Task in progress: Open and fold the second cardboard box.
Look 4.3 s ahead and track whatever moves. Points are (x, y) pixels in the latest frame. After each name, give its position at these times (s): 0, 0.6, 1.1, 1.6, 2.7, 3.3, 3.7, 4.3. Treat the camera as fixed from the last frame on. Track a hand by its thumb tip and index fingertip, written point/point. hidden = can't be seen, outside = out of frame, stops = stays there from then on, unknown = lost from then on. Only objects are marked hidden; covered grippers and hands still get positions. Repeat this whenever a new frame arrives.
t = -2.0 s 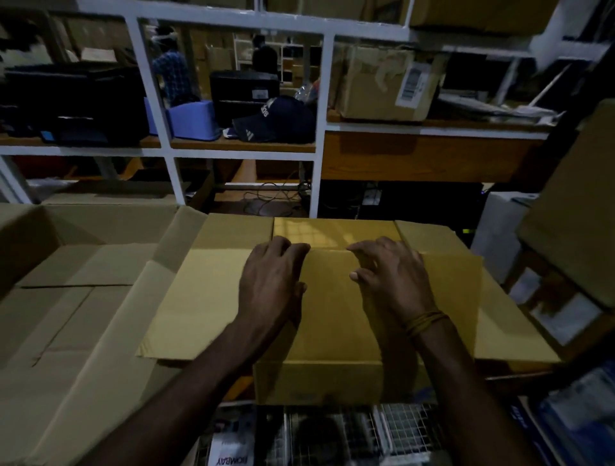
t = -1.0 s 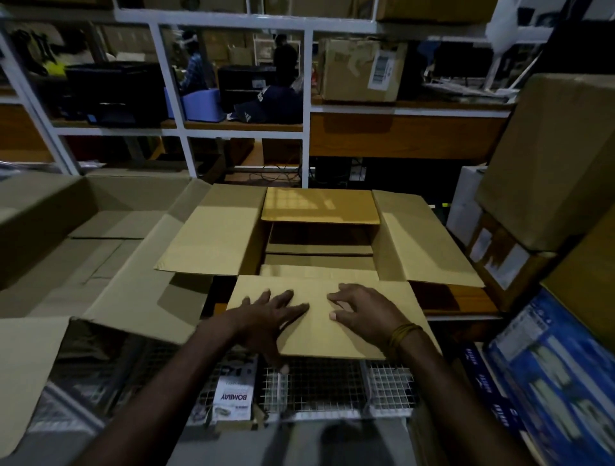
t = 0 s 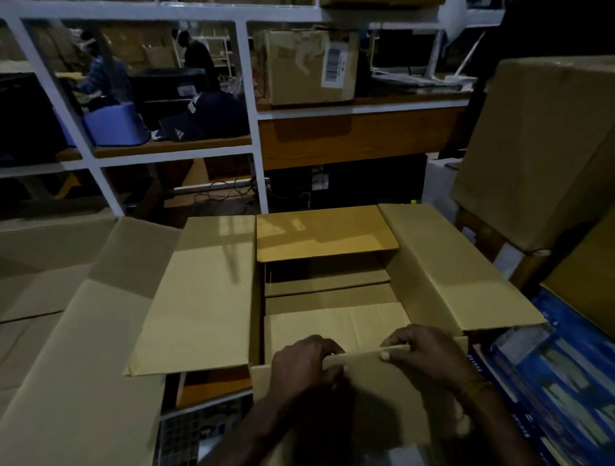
light tan cardboard box: (332, 307) (332, 285) (341, 258) (345, 256) (337, 276) (341, 286) (339, 286) (354, 302)
left hand: (346, 361)/(342, 344) (326, 294)/(308, 260) (323, 229)/(316, 189) (311, 220)/(313, 187) (308, 226)/(313, 208) (315, 234)/(312, 217) (313, 236)/(313, 215) (304, 302)/(298, 271)
right hand: (381, 360)/(384, 353) (351, 292)/(358, 257) (347, 225)/(358, 191) (356, 215)/(354, 185) (365, 224)/(357, 204) (364, 225)/(357, 214) (362, 233)/(356, 210) (398, 282)/(401, 253)

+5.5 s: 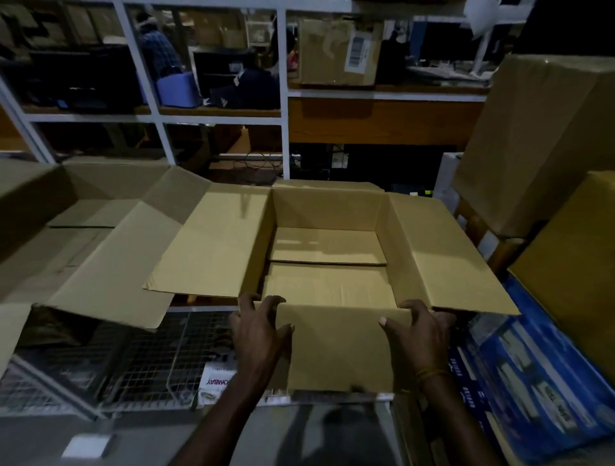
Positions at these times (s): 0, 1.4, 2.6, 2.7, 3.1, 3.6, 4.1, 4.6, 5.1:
light tan cardboard box: (329, 274) (188, 219) (70, 221) (68, 220) (85, 240) (87, 250) (83, 248) (98, 260) (91, 274)
left hand: (293, 326)/(280, 301) outside outside outside outside outside outside outside outside
right hand: (379, 321)/(398, 307) (126, 332)/(156, 305) outside outside outside outside outside outside/(16, 278) outside/(4, 288)

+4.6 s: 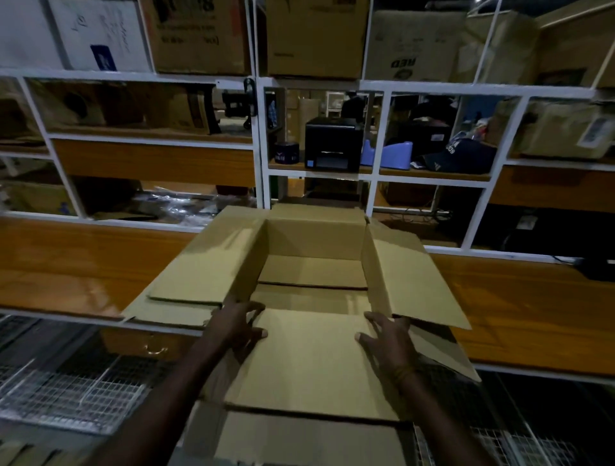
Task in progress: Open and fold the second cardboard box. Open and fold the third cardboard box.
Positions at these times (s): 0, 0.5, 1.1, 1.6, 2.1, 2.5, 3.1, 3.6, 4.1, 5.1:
light tan cardboard box: (312, 298) (312, 310) (274, 294) stops
left hand: (268, 333)/(259, 307) (262, 352)/(250, 317) (382, 373)/(369, 326) (600, 402)/outside outside outside outside outside outside outside
right hand: (357, 333)/(366, 315) (360, 358)/(374, 325) (409, 379)/(418, 337) outside outside outside outside outside outside outside

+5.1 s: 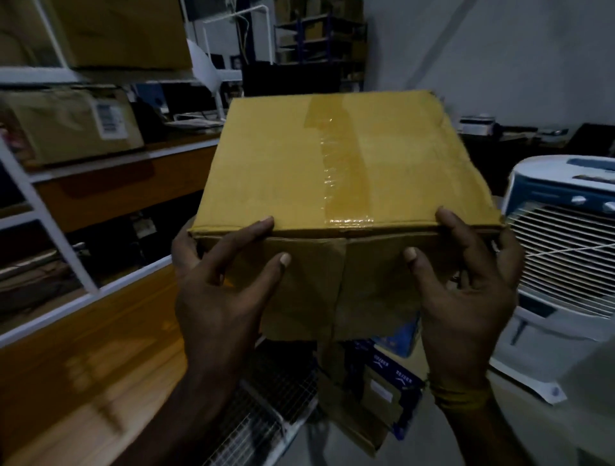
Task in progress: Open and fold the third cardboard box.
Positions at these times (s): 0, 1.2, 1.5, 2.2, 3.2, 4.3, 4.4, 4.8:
yellow-brown taped cardboard box: (346, 207) (174, 255) (163, 247) (164, 255) (168, 273) (184, 267) (186, 267) (172, 271)
left hand: (283, 262)/(267, 226) (157, 336)/(121, 308) (145, 303)/(114, 280) (147, 281)/(121, 272) (178, 284)/(184, 262) (227, 255)/(246, 233) (227, 257)/(247, 239) (225, 258)/(246, 244)
right hand: (411, 255)/(444, 219) (212, 308)/(242, 265) (205, 274)/(222, 236) (196, 259)/(205, 240) (197, 271)/(194, 263) (239, 254)/(254, 234) (238, 256)/(253, 240) (238, 257)/(249, 252)

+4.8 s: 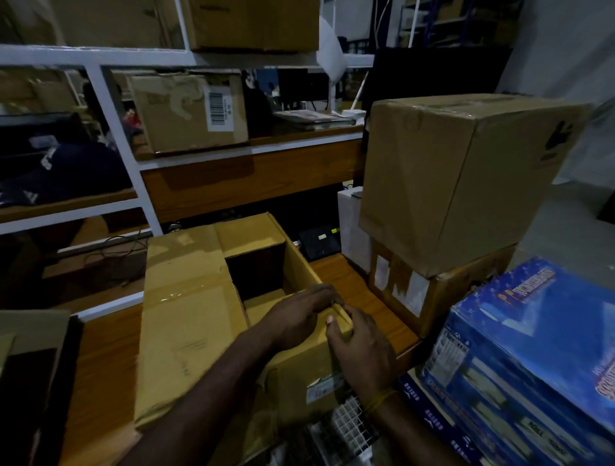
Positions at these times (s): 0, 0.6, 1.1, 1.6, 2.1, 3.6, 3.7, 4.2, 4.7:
yellow-brown taped cardboard box: (245, 317) (255, 320) (254, 321) (264, 315) (246, 316) (201, 359) (198, 367) (247, 379) (248, 358)
left hand: (311, 310)/(341, 297) (300, 302)/(310, 287) (251, 360)/(241, 340) (167, 382)/(150, 348) (139, 404)/(109, 384) (146, 334)/(155, 301) (152, 365)/(165, 338) outside/(254, 456) (223, 446)/(219, 382)
right hand: (329, 319)/(341, 305) (306, 326)/(306, 323) (253, 345)/(240, 321) (186, 378)/(162, 307) (132, 382)/(96, 373) (215, 304)/(216, 285) (234, 329)/(236, 317) (304, 464)/(282, 421) (280, 411)/(266, 363)

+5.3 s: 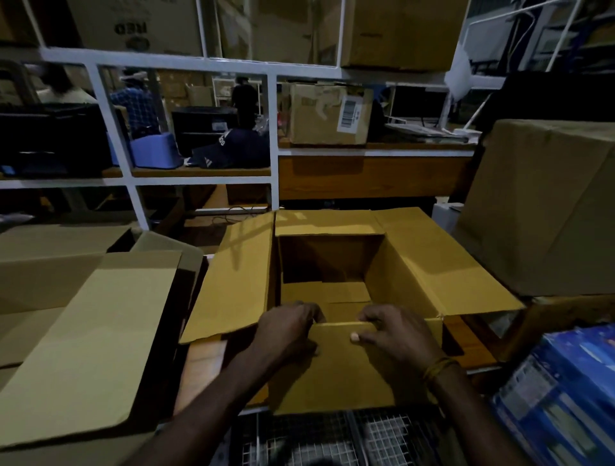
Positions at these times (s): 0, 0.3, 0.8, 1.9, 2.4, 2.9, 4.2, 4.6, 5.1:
yellow-brown taped cardboard box: (336, 303) (330, 298) (331, 290) (333, 259) (338, 266) (333, 296) (359, 367) (380, 377) (371, 379)
left hand: (319, 346)/(322, 319) (333, 339)/(334, 309) (321, 292)/(316, 255) (302, 229)/(300, 198) (302, 241)/(303, 208) (302, 259)/(299, 224) (317, 369)/(288, 334) (345, 462)/(303, 392) (322, 459)/(297, 403)
right hand: (349, 330)/(356, 328) (339, 298)/(341, 295) (331, 282)/(333, 248) (350, 226)/(350, 196) (357, 225)/(355, 200) (362, 231)/(363, 227) (439, 433)/(468, 377) (432, 446)/(439, 389) (409, 459)/(420, 408)

